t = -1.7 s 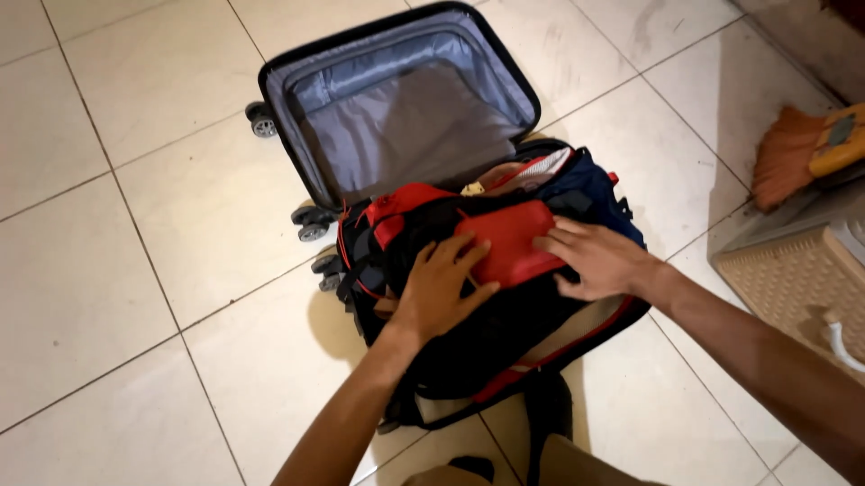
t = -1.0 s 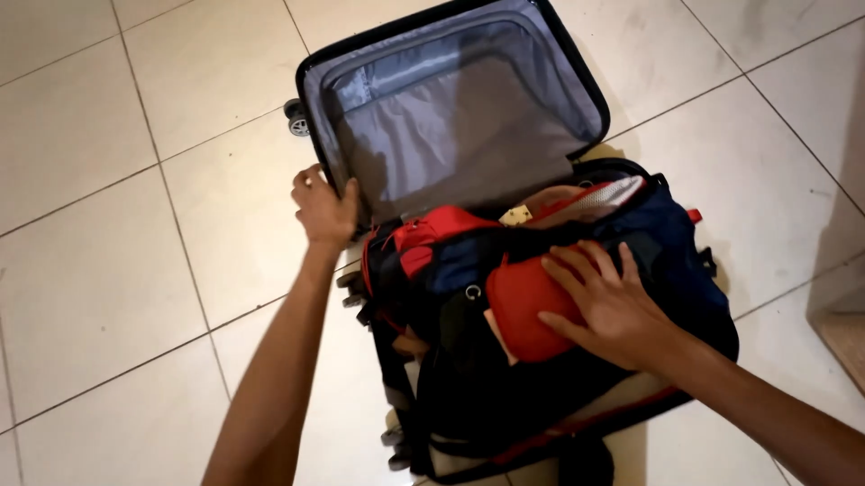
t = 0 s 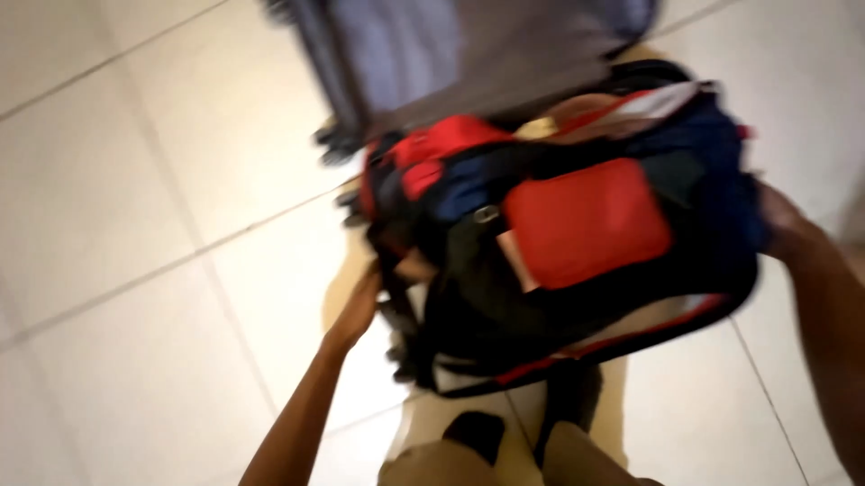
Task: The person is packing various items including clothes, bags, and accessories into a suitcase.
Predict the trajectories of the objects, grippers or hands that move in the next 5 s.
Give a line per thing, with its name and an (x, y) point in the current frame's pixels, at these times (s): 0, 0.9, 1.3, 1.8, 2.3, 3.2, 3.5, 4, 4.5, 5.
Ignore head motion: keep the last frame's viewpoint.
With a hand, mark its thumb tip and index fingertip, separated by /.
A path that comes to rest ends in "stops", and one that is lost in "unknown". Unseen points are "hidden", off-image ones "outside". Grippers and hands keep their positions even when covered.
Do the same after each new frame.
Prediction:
grey strap with buckle socket: (383, 294) (322, 300) (342, 293) (445, 330) (461, 342) (464, 360) (459, 307) (540, 285) (573, 271) (583, 274)
grey strap with buckle clip: hidden (792, 249) (844, 197) (783, 260) (720, 268) (752, 255) (784, 197) (805, 228) (775, 207) (771, 213)
left hand: (369, 272)/(379, 260) (312, 296)/(286, 263) (311, 288)/(318, 287) (443, 358)/(423, 324) (464, 367)/(451, 333) (469, 386)/(465, 362) (456, 332)/(459, 324) (605, 262)/(608, 272) (720, 226)/(700, 241) (699, 240)/(689, 253)
right hand: (736, 180)/(719, 189) (776, 249)/(762, 252) outside (789, 299)/(792, 286) (697, 286)/(699, 299) (734, 276)/(793, 236) (777, 213)/(786, 205) (826, 210)/(810, 211) (738, 237)/(765, 198) (730, 242)/(731, 228)

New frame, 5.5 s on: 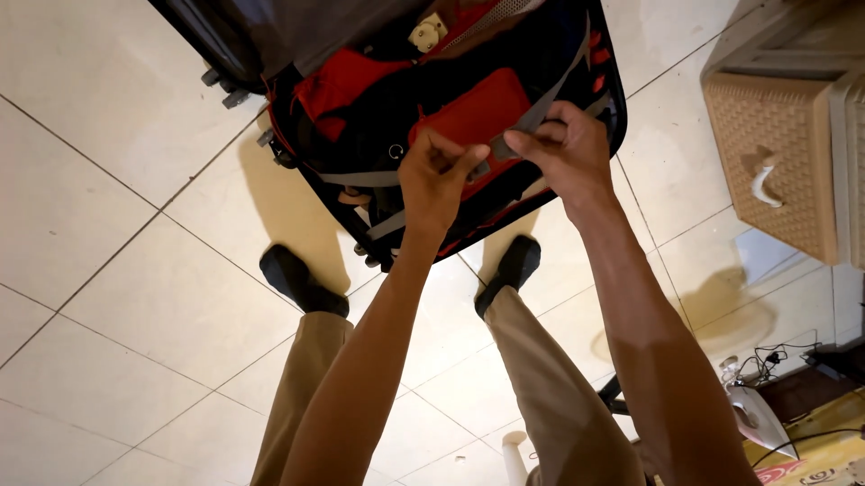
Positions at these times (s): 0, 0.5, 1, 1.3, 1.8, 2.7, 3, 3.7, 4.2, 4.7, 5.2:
grey strap with buckle socket: (395, 189) (402, 187) (416, 189) (419, 189) (401, 183) (388, 187) (387, 183) (388, 185) (386, 188) (389, 191) (396, 180)
grey strap with buckle clip: (545, 105) (544, 109) (547, 106) (569, 112) (570, 114) (525, 116) (537, 110) (564, 122) (539, 124) (531, 127) (561, 103)
left hand: (485, 151)/(460, 157) (495, 151)/(467, 161) (452, 137)/(455, 103) (407, 176)/(407, 146) (439, 182)/(429, 172) (463, 154)/(453, 157) (459, 156)/(450, 155) (456, 162)/(446, 159) (467, 162)/(454, 162) (471, 167)/(458, 168) (467, 156)/(466, 136)
right hand: (510, 137)/(524, 123) (503, 145)/(519, 131) (494, 152)/(513, 141) (531, 140)/(547, 124) (545, 131)/(555, 120) (493, 142)/(504, 144) (504, 137)/(517, 143) (546, 160)/(538, 129) (511, 158)/(510, 147) (497, 170)/(501, 159) (493, 158)/(485, 123)

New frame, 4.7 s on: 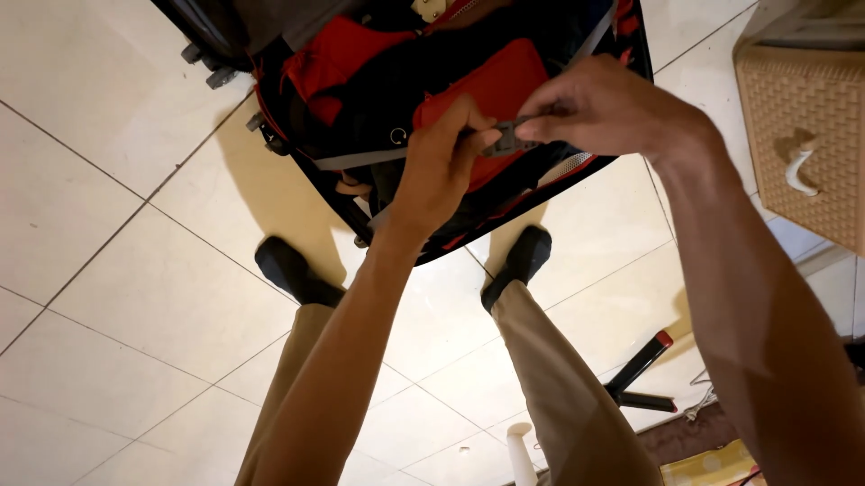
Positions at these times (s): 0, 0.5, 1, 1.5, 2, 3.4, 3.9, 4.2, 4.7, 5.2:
brown ribbed hard-shell suitcase: (426, 81) (426, 81) (426, 81) outside outside (481, 21) (500, 59) (407, 20) outside (314, 87)
grey strap with buckle socket: (399, 158) (406, 146) (444, 214) (444, 214) (444, 214) hidden hidden hidden hidden hidden
grey strap with buckle clip: (568, 84) (604, 55) (606, 136) (606, 136) hidden hidden hidden hidden hidden hidden
left hand: (494, 130)/(479, 132) (489, 118)/(488, 95) (181, 240)/(164, 220) outside outside unknown
right hand: (522, 136)/(525, 123) (517, 122)/(509, 81) (483, 181)/(490, 133) outside outside (557, 109)/(532, 137) (590, 60)/(643, 73) outside outside unknown

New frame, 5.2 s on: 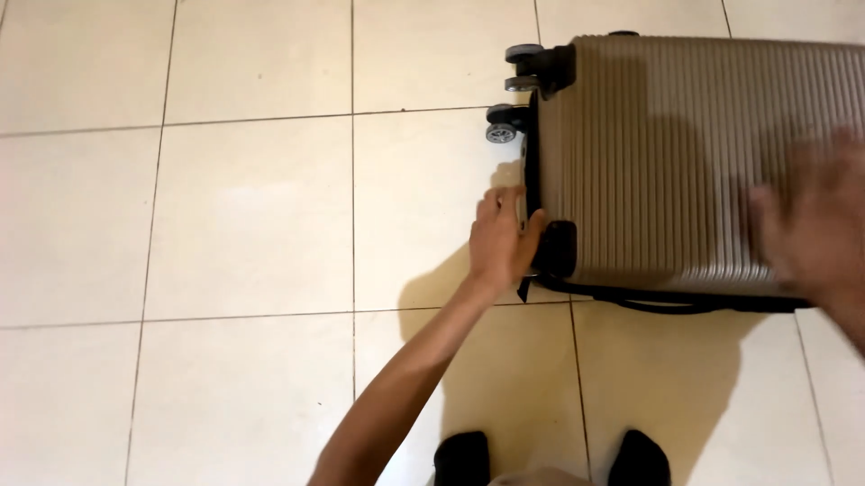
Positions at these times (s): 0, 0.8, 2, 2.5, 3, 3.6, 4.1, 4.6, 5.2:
brown ribbed hard-shell suitcase: (703, 169) (788, 165) (712, 146) (721, 160) (745, 179) (797, 161) (726, 176) (722, 142) outside
left hand: (540, 219)/(530, 202) (506, 146)/(509, 118) (588, 245)/(594, 224) (519, 268)/(503, 249) (570, 248)/(564, 241) (512, 292)/(516, 274) (596, 182)/(533, 170) (534, 72)/(497, 24) (780, 184)/(769, 122)

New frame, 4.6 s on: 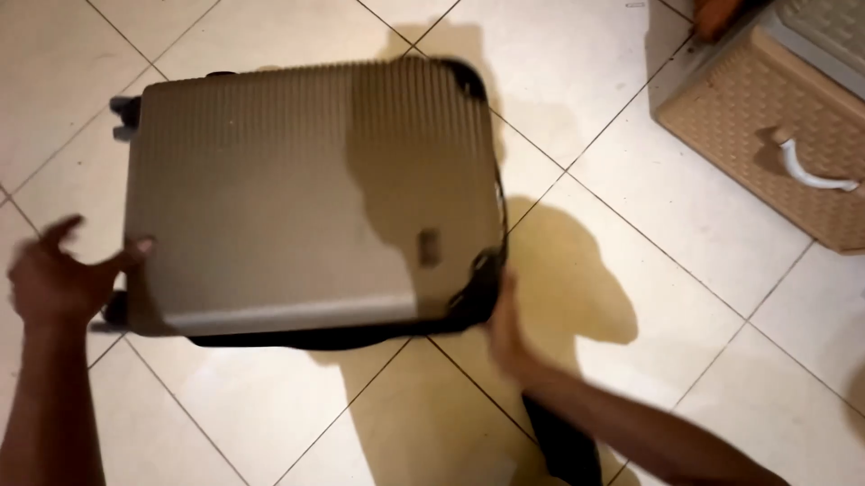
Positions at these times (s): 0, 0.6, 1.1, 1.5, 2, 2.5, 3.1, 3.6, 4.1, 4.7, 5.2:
brown ribbed hard-shell suitcase: (311, 203) (348, 134) (365, 119) (311, 161) (250, 224) (221, 254) (215, 248) (218, 254) (230, 237) (260, 207) (296, 214)
left hand: (145, 248)/(94, 230) (412, 179)/(368, 137) (403, 171)/(377, 142) (379, 165)/(354, 139) (380, 167)/(335, 133) (229, 401)/(189, 406) (248, 372)/(221, 365) (247, 375)/(227, 363) (322, 354)/(277, 354) (382, 361)/(353, 317) (99, 259)/(125, 261)
right hand: (512, 277)/(489, 268) (479, 204)/(472, 205) (433, 186)/(423, 179) (463, 223)/(447, 219) (449, 252)/(451, 249) (426, 246)/(425, 240) (436, 275)/(431, 266) (436, 275)/(430, 271) (424, 323)/(411, 312) (453, 317)/(448, 310) (458, 325)/(461, 332)

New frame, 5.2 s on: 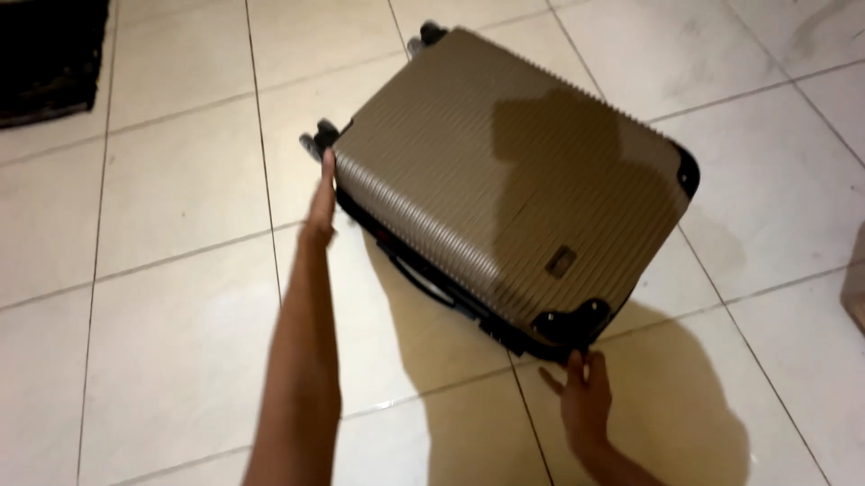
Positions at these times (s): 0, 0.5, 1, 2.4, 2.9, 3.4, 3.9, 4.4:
brown ribbed hard-shell suitcase: (507, 189) (532, 167) (589, 198) (512, 170) (520, 182) (517, 176) (563, 157) (577, 178)
left hand: (324, 157)/(315, 170) (357, 234)/(355, 226) (445, 345)/(454, 336) (395, 171)/(400, 164) (402, 226)/(407, 227) (405, 258)/(413, 251) (459, 310)/(459, 304) (477, 328)/(474, 326)
right hand: (571, 354)/(569, 362) (679, 305)/(682, 311) unknown

